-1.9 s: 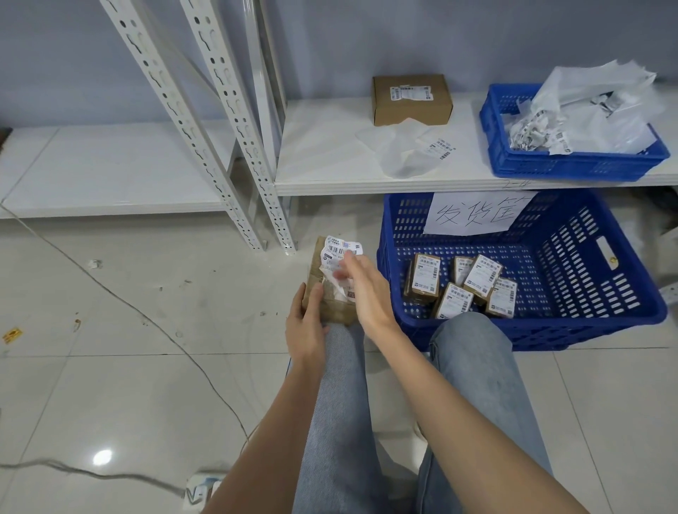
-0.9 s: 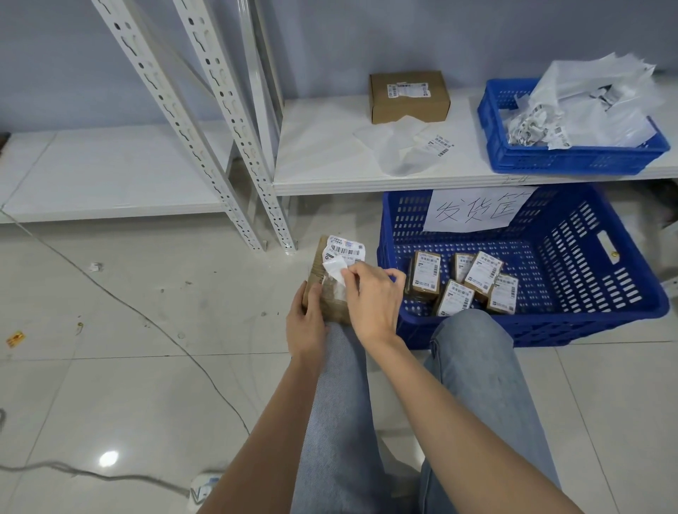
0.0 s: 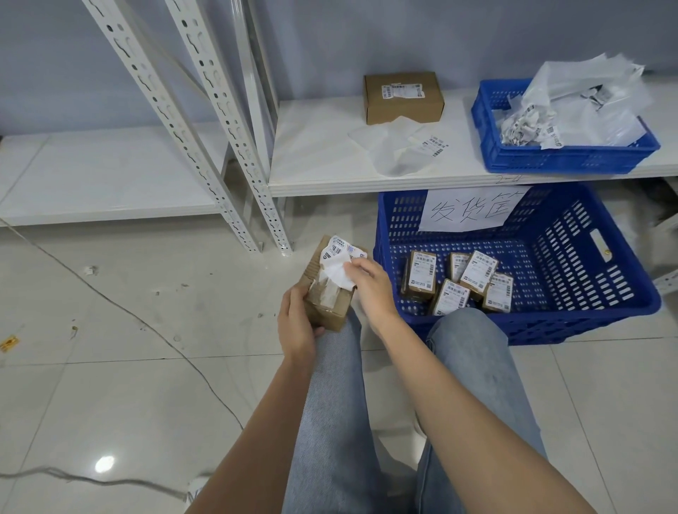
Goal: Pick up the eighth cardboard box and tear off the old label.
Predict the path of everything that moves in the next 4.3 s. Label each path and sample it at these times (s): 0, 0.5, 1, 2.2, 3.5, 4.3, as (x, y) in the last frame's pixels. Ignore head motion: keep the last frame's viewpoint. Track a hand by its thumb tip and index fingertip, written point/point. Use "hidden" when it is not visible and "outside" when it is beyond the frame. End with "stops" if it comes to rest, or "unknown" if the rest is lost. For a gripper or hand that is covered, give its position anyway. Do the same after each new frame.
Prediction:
torn old shipping label: (341, 262) (338, 262) (342, 262) (360, 256) (374, 255) (383, 258)
left hand: (304, 286)/(315, 287) (327, 285)/(313, 285) (324, 287)/(313, 285) (326, 288)/(314, 281) (320, 288)/(311, 282) (319, 289)/(310, 286)
right hand: (344, 265)/(340, 268) (349, 258)/(345, 265) (364, 253)/(357, 263) (382, 252)/(383, 258) (398, 269)/(394, 262) (393, 274)/(396, 267)

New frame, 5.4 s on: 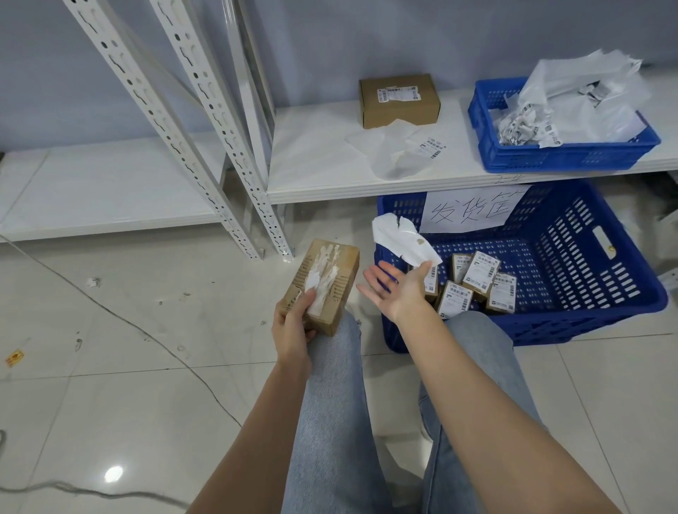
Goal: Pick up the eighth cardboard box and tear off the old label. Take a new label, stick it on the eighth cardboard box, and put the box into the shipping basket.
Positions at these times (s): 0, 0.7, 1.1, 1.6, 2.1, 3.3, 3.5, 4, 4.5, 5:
small taped cardboard box: (321, 286) (344, 206) (332, 156) (331, 163) (326, 162) stops
torn old shipping label: (405, 240) (368, 178) (346, 134) (341, 144) (452, 100) (546, 127) hidden hidden hidden hidden
new white shipping label: (429, 147) (429, 147) (429, 147) (429, 147) (429, 147) (429, 147) (429, 147) (424, 154) (415, 164) (435, 157)
left hand: (314, 291)/(304, 292) (349, 197)/(337, 205) (335, 148)/(325, 165) (320, 156)/(309, 173) (420, 101)/(428, 103) (502, 142)/(488, 143) (471, 140)/(464, 139) (408, 171)/(386, 153) (383, 172)/(375, 151) (406, 171)/(424, 157)
right hand: (427, 259)/(375, 263) (392, 182)/(373, 190) (369, 134)/(356, 146) (368, 146)/(356, 152) (473, 100)/(467, 102) (545, 131)/(537, 141) (537, 108)/(542, 102) (413, 161)/(423, 150) (406, 164)/(433, 157) (427, 165)/(440, 154)

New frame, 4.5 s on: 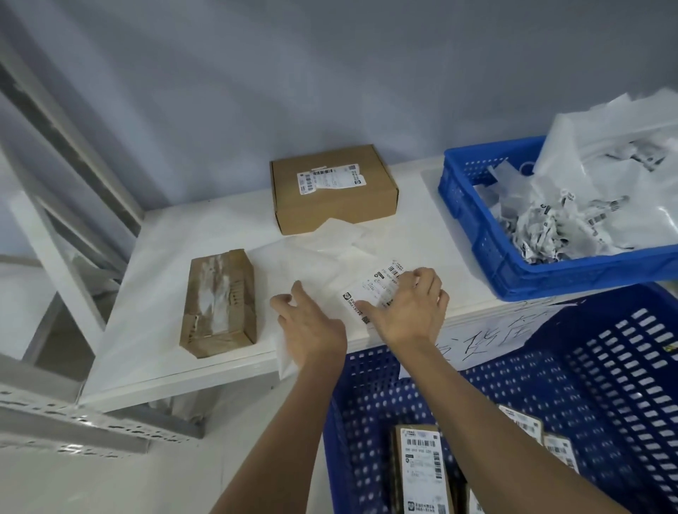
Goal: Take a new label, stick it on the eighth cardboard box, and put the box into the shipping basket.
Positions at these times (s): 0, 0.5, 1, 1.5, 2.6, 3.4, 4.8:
new white shipping label: (374, 290) (407, 275) (407, 279) (414, 280) (373, 250) (379, 263) (382, 226)
translucent label backing strip: (316, 281) (339, 281) (333, 295) (337, 292) (327, 278) (341, 262) (311, 257)
left hand: (318, 324)/(298, 282) (358, 322)/(389, 291) (357, 304)/(323, 300) (325, 309)/(309, 281) (341, 276)/(362, 265) (320, 274)/(321, 253) (376, 223)/(387, 229)
right hand: (359, 298)/(403, 277) (396, 293)/(415, 272) (402, 296)/(419, 280) (412, 292)/(429, 286) (360, 273)/(365, 270) (412, 261)/(411, 258) (382, 242)/(376, 240)

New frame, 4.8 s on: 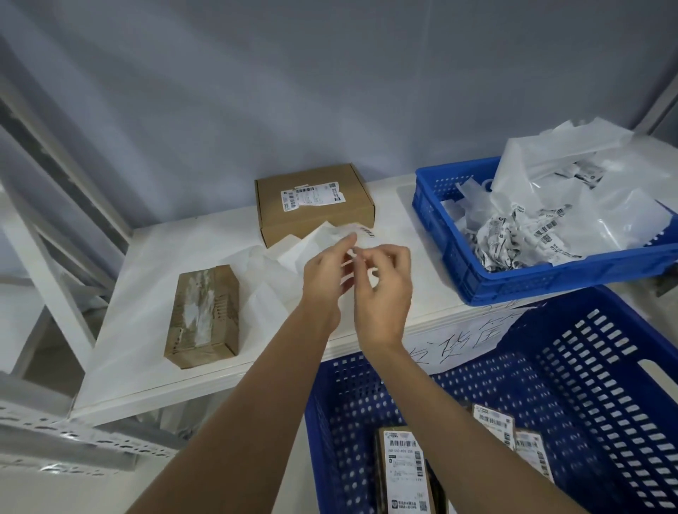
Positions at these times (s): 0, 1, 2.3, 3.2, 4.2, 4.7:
small taped cardboard box: (202, 316) (202, 316) (202, 316) (170, 297) (474, 422) (470, 508)
new white shipping label: (357, 242) (214, 281) (213, 286) (179, 281) (469, 411) (468, 494)
translucent label backing strip: (295, 270) (307, 288) stops
left hand: (352, 239)/(361, 244) (182, 300)/(189, 303) (195, 305)/(189, 272) (143, 292)/(142, 285) (470, 429)/(456, 432) (469, 504)/(451, 505)
right hand: (356, 256)/(351, 255) (223, 291)/(224, 298) (205, 298)/(205, 267) (168, 297)/(195, 272) (498, 441)/(505, 436) outside

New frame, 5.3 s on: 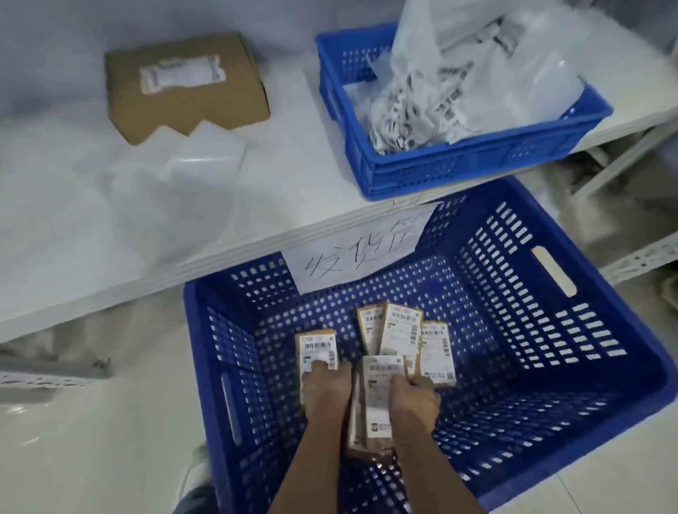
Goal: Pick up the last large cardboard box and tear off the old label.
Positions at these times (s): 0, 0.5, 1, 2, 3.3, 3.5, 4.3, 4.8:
small taped cardboard box: (381, 403) (388, 369) stops
new white shipping label: (382, 396) (389, 369) stops
large flat cardboard box: (185, 86) (185, 86) (187, 86) outside hidden hidden hidden hidden
left hand: (343, 360)/(329, 367) (168, 139)/(176, 161) (115, 110)/(106, 132) outside unknown
right hand: (396, 379)/(409, 383) (304, 175)/(303, 189) (246, 97)/(271, 107) outside/(266, 18) unknown

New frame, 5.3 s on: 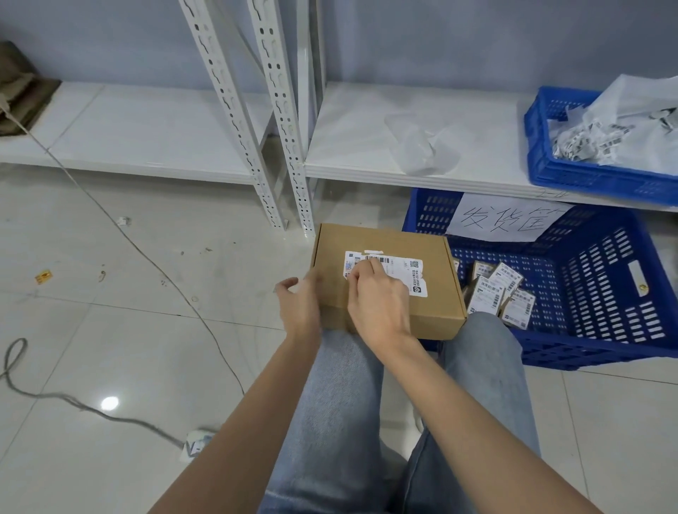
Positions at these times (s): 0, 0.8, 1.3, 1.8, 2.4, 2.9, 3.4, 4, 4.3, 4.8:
left hand: (316, 272)/(302, 280) (331, 258)/(323, 271) (327, 258)/(326, 270) (328, 258)/(323, 268) (326, 265)/(316, 272) (327, 265)/(320, 274) (325, 264)/(314, 269) (318, 266)/(314, 273) stops
right hand: (357, 281)/(361, 284) (367, 264)/(368, 265) (363, 264)/(363, 259) (351, 250)/(360, 260) (352, 275)/(360, 274) (356, 275)/(355, 279) (361, 263)/(371, 277) (386, 253)/(371, 240) (380, 260)/(355, 252) (362, 257)/(355, 261)

